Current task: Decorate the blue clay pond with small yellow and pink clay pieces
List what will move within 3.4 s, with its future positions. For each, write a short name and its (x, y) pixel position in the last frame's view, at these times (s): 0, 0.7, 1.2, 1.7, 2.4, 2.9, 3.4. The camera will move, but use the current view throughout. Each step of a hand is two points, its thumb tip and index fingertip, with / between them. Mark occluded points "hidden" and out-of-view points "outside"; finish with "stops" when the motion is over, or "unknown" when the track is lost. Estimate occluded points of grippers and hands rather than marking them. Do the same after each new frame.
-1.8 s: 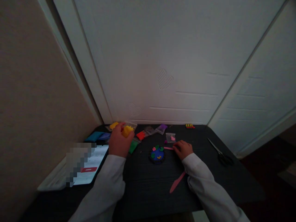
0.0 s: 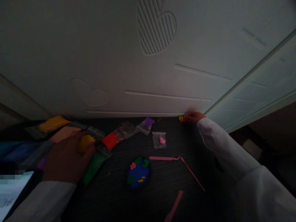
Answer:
left hand: (96, 142)/(87, 132) (95, 143)/(87, 132) (96, 143)/(87, 132) (96, 143)/(87, 132) (91, 143)/(84, 134) (31, 142)/(30, 133) (12, 151)/(13, 143)
right hand: (187, 116)/(187, 115) (184, 118)/(183, 116) (184, 122)/(183, 116) (183, 123)/(182, 116) (183, 125)/(182, 119) (180, 168)/(175, 149) (175, 158)/(171, 149)

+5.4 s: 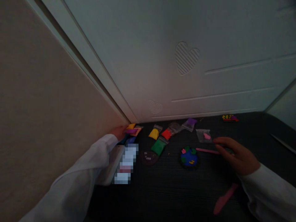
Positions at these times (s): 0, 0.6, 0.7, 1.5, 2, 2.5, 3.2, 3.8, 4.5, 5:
bag of red clay: (167, 133) (167, 133) (167, 133) (168, 134) hidden hidden hidden (142, 135) stops
bag of green clay: (159, 146) (159, 146) (159, 146) (159, 146) (159, 146) (152, 128) (146, 134) (147, 131) stops
clear plastic protractor: (149, 157) (149, 157) (149, 157) (149, 157) (149, 157) (149, 157) (149, 157) (164, 152) (149, 155) hidden

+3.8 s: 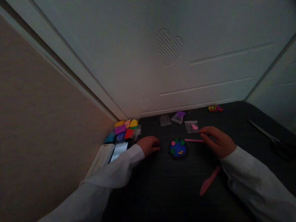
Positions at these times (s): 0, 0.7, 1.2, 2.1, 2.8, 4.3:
clear bag with brown clay bits: (165, 120) (165, 120) (166, 120) (193, 133) (191, 142) (189, 143)
clear plastic protractor: (155, 146) (140, 151) hidden hidden hidden (139, 153)
left hand: (158, 149)/(159, 147) (142, 141)/(143, 139) (164, 129)/(164, 121) (184, 126)/(184, 126) (185, 132)/(184, 135) (182, 136)/(181, 140)
right hand: (203, 136)/(199, 133) (203, 137)/(199, 133) (203, 136)/(198, 132) (202, 140)/(197, 136) (199, 142)/(198, 145) (199, 143)/(197, 145)

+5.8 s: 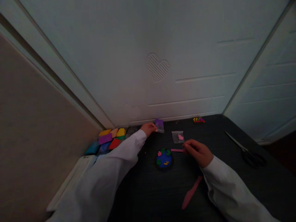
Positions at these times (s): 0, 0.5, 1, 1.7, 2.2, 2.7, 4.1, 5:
bag of violet clay: (159, 125) (96, 138) outside outside outside outside outside outside
left hand: (157, 128)/(157, 126) (114, 134)/(114, 129) outside/(143, 221) outside (138, 221)/outside (138, 211)/(135, 215) (143, 216)/(144, 217) (139, 209)/(139, 212)
right hand: (186, 146)/(184, 147) (183, 140)/(181, 137) outside outside outside (155, 221)/outside (153, 220)/(156, 220) (158, 214)/(160, 213)

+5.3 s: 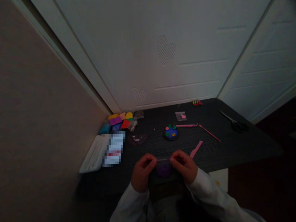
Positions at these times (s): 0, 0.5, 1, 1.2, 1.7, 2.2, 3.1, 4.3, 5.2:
bag of violet clay: (163, 168) (166, 162) (165, 163) (165, 162) (167, 161) (168, 160) (169, 160) (161, 159) (139, 119)
left hand: (156, 161)/(156, 163) (169, 170)/(169, 161) (168, 171)/(170, 163) (167, 170)/(170, 165) (167, 170)/(167, 174) (167, 172)/(166, 175) (165, 168)/(163, 173) (160, 164)/(161, 159) (138, 115)/(135, 113)
right hand: (172, 160)/(173, 161) (176, 154)/(176, 155) (175, 155)/(176, 156) (176, 154)/(176, 156) (177, 153)/(177, 155) (177, 153)/(177, 155) (170, 163)/(168, 160) (165, 170)/(168, 168) (170, 162)/(170, 171)

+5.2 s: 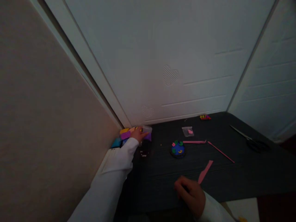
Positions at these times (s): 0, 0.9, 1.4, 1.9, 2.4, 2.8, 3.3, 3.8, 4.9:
small bag of pink clay: (188, 131) (188, 131) (188, 131) (185, 125) (161, 140) (157, 160) (156, 162) stops
pink plastic clay knife: (205, 172) (205, 172) (205, 172) (205, 172) (201, 173) (202, 163) (216, 149) (218, 139) (223, 142)
thin pink sculpting stick: (221, 152) (221, 152) (221, 152) (221, 152) (221, 152) (221, 152) (221, 152) (216, 137) (220, 137)
left hand: (146, 131)/(143, 128) (139, 132)/(135, 129) (173, 126)/(173, 121) (182, 122)/(181, 121) (156, 138)/(156, 137) (153, 159)/(153, 157) (152, 160)/(152, 158) stops

